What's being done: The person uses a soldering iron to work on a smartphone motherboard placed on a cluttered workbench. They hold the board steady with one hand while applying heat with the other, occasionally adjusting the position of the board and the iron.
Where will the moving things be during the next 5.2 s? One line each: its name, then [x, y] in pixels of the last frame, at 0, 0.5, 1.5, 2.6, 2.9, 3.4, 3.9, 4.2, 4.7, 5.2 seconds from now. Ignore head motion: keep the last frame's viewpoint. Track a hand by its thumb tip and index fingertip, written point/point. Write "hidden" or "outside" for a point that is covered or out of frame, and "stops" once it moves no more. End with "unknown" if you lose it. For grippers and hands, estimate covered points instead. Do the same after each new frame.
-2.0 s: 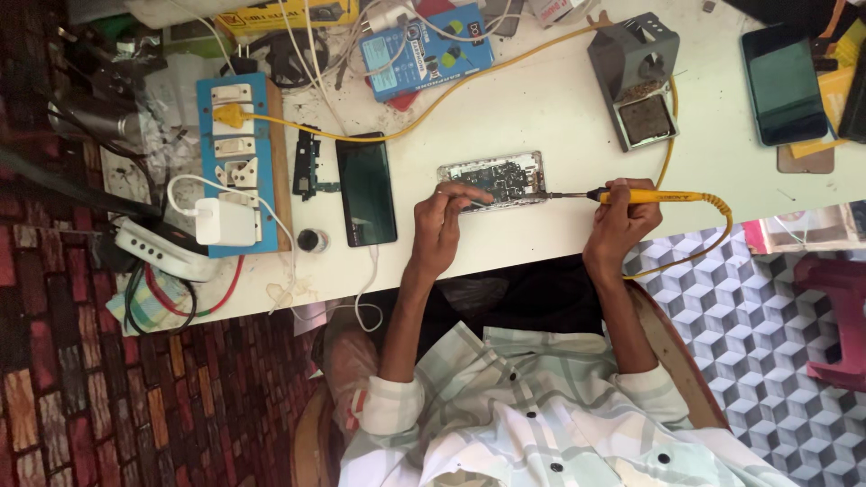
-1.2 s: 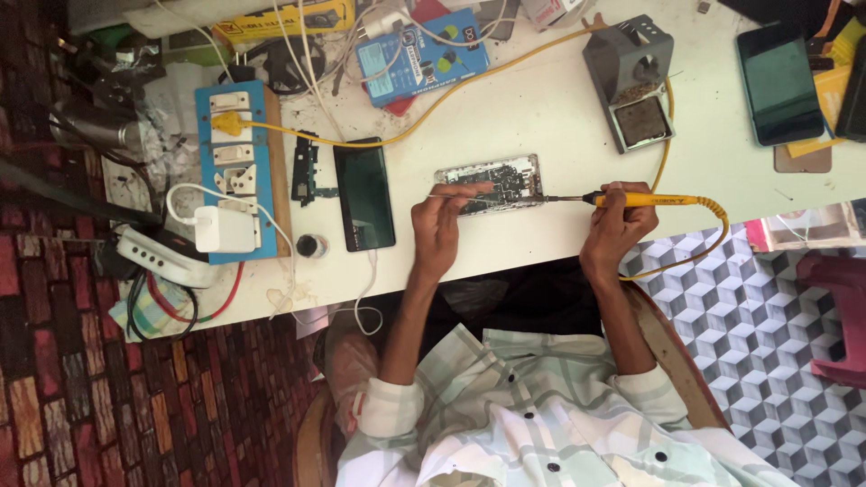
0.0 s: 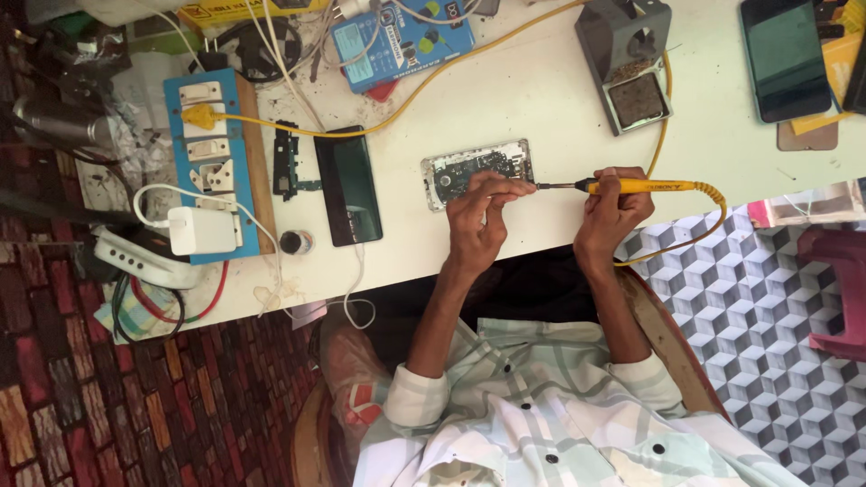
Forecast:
yellow soldering iron: [617, 185] [617, 186] [618, 185] [616, 187] [617, 188] [617, 183] [620, 185] [618, 187] [618, 184] [659, 195]
thin metal tweezers: [501, 193] [501, 194] hidden hidden hidden hidden hidden [446, 180] stops
left hand: [506, 186]/[522, 187] [506, 187]/[518, 188] [467, 231]/[474, 233] [551, 241]/[537, 239] [493, 275]/[487, 267] [451, 177]/[423, 142] [435, 176]/[463, 175] [435, 169]/[453, 159] [445, 174]/[457, 167] [425, 163]/[446, 164]
right hand: [611, 169]/[603, 178] [611, 169]/[604, 178] [610, 171]/[602, 180] [609, 171]/[600, 182] [611, 173]/[605, 182] [611, 166]/[602, 175] [613, 170]/[607, 177] [612, 169]/[604, 176] [611, 168]/[602, 176] [660, 181]/[649, 184]

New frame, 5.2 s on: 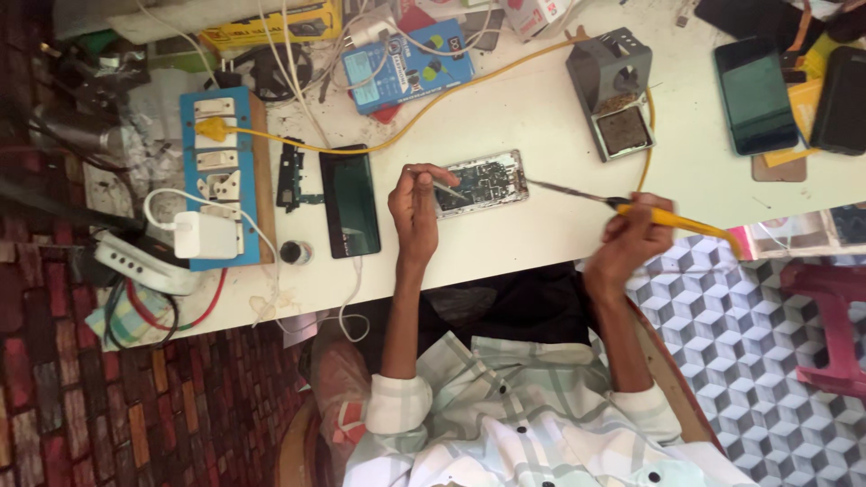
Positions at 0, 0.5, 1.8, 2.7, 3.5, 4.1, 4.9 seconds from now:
yellow soldering iron: [647, 214] [794, 133] [728, 79] [725, 177] [626, 191] [623, 187] [620, 183]
left hand: [427, 174]/[446, 177] [430, 176]/[445, 176] [435, 179]/[451, 177] [437, 182]/[454, 180] [421, 179]/[434, 176] [441, 180]/[456, 177] [447, 187]/[462, 183]
right hand: [648, 200]/[637, 203] [786, 108]/[767, 125] [698, 85]/[715, 102] [739, 163]/[714, 172] [631, 173]/[616, 185] [623, 168]/[612, 180] [620, 166]/[608, 177]

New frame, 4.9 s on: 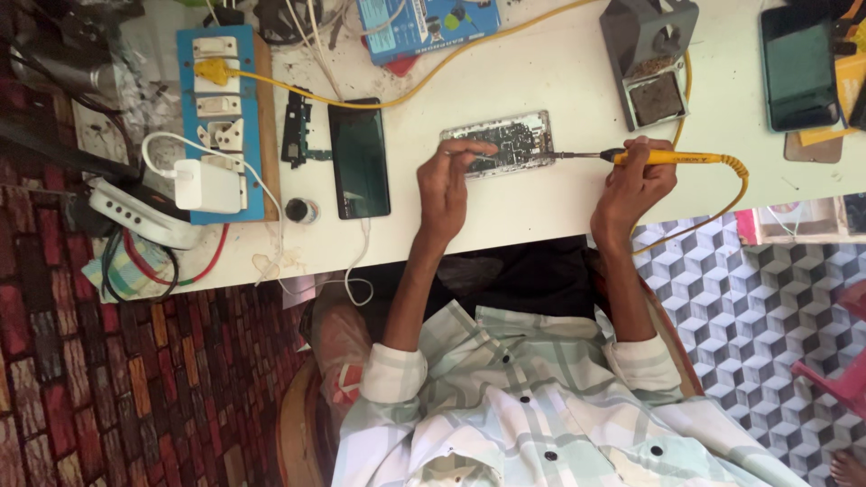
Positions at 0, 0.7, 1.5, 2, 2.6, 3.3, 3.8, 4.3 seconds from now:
thin metal tweezers: [471, 156] [455, 170] [456, 167] [454, 167] [455, 160] [452, 162] stops

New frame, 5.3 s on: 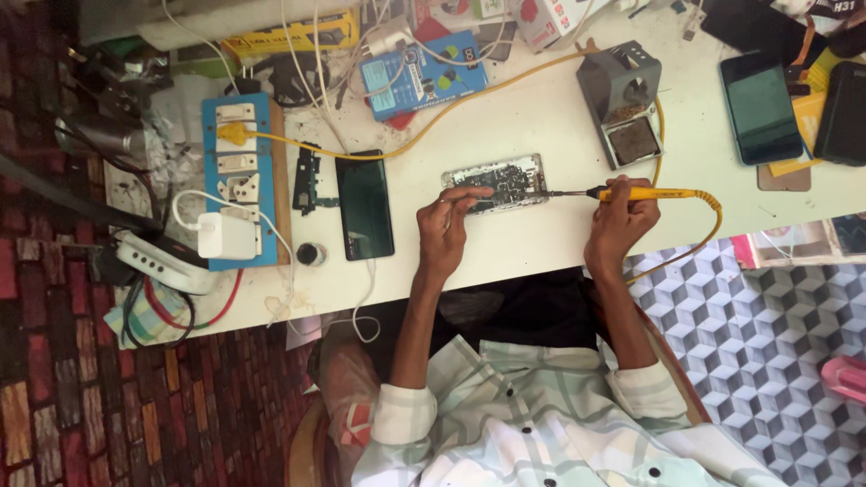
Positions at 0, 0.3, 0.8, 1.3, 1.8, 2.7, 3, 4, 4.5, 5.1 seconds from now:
yellow soldering iron: [626, 193] [631, 197] [630, 198] [631, 199] [633, 199] [631, 206] [630, 206] [596, 139] [609, 162] [615, 202]
thin metal tweezers: [451, 214] [449, 212] [450, 209] [451, 208] [451, 204] [448, 196] stops
right hand: [625, 174]/[613, 189] [631, 181]/[623, 191] [627, 180]/[616, 194] [627, 183]/[621, 192] [633, 180]/[621, 195] [633, 188]/[620, 200] [631, 187]/[618, 200] [567, 123]/[575, 153] [579, 143]/[590, 170] [604, 182]/[601, 196]

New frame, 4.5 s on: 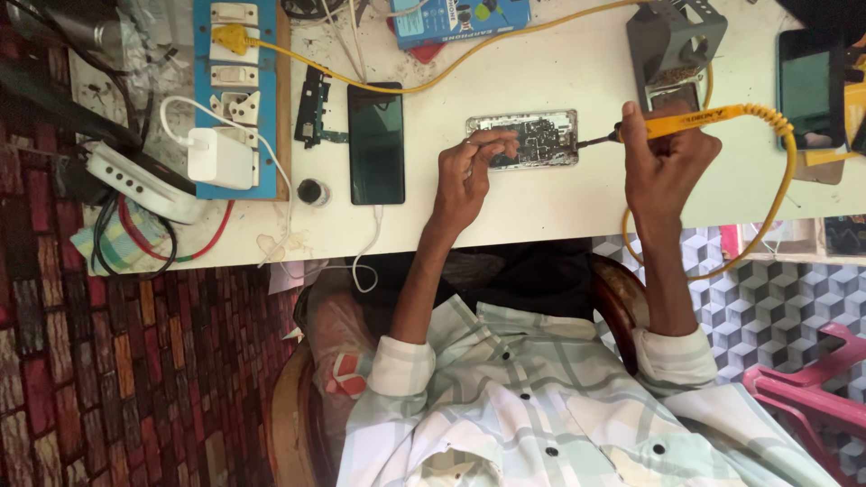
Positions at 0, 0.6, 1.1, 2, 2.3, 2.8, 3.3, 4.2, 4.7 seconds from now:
yellow soldering iron: [660, 126] [655, 171] [669, 179] stops
right hand: [631, 101]/[636, 133] [649, 147]/[640, 163] [675, 160]/[655, 172] [669, 155]/[647, 167] stops

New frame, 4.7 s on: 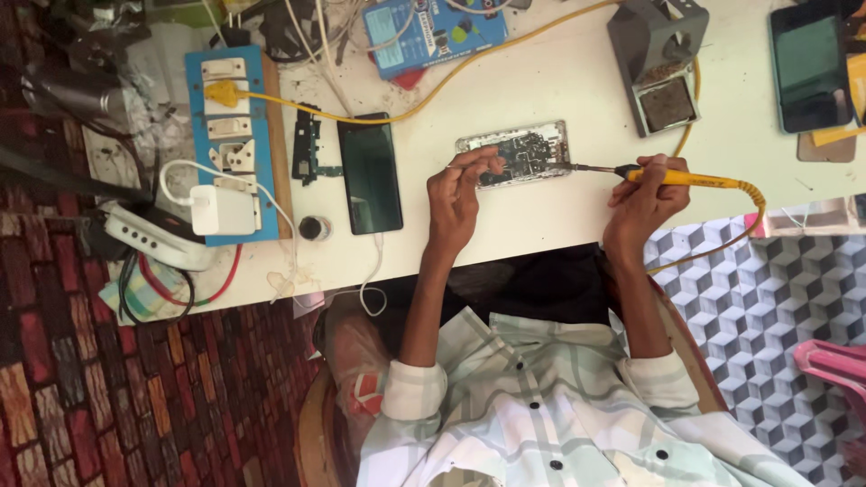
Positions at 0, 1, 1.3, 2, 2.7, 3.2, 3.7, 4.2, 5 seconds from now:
thin metal tweezers: [461, 166] [463, 166] [459, 165] [457, 166] [465, 170] [467, 173] [468, 164] [439, 147] [463, 144]
left hand: [478, 161]/[494, 148] [479, 163]/[494, 147] [477, 160]/[492, 148] [475, 162]/[489, 148] [475, 165]/[492, 150] [486, 170]/[490, 152] [483, 167]/[485, 150] [448, 142]/[453, 125] [471, 157]/[455, 144]
right hand: [663, 154]/[642, 167] [665, 155]/[644, 169] [662, 155]/[641, 168] [657, 157]/[638, 169] [648, 151]/[632, 166] [642, 152]/[626, 164] [641, 155]/[625, 166] [650, 156]/[637, 169] [643, 152]/[626, 165]

